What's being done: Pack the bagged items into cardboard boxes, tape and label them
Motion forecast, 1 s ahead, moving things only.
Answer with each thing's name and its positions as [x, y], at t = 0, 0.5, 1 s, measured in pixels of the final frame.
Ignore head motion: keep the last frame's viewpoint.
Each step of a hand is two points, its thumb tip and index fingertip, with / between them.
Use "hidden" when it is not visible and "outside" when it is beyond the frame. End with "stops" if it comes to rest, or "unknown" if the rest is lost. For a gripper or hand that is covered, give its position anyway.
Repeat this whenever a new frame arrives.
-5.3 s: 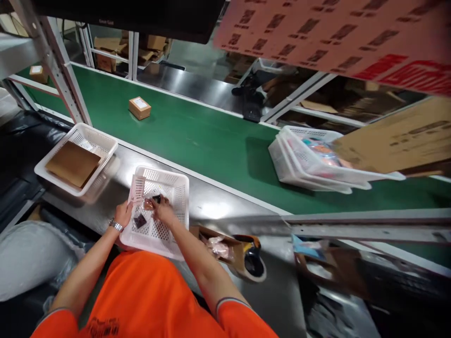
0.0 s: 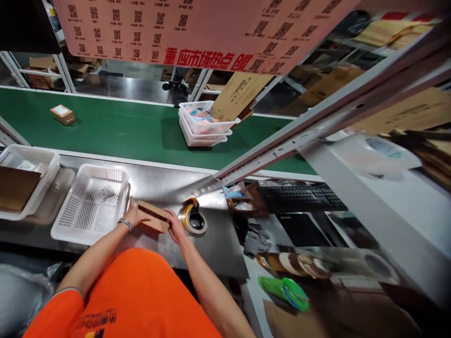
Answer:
right hand: [166, 211]/[161, 211] [163, 219]/[164, 215] [185, 216]/[193, 208]

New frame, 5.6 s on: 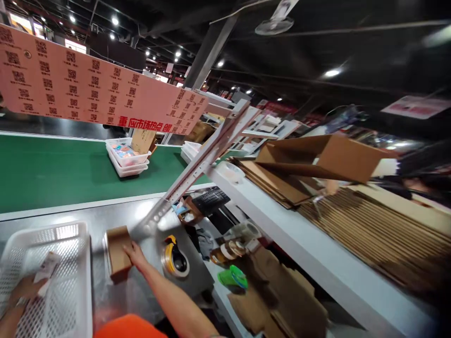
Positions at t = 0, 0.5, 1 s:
right hand: [121, 245]/[124, 242] [119, 268]/[112, 273] [131, 285]/[125, 286]

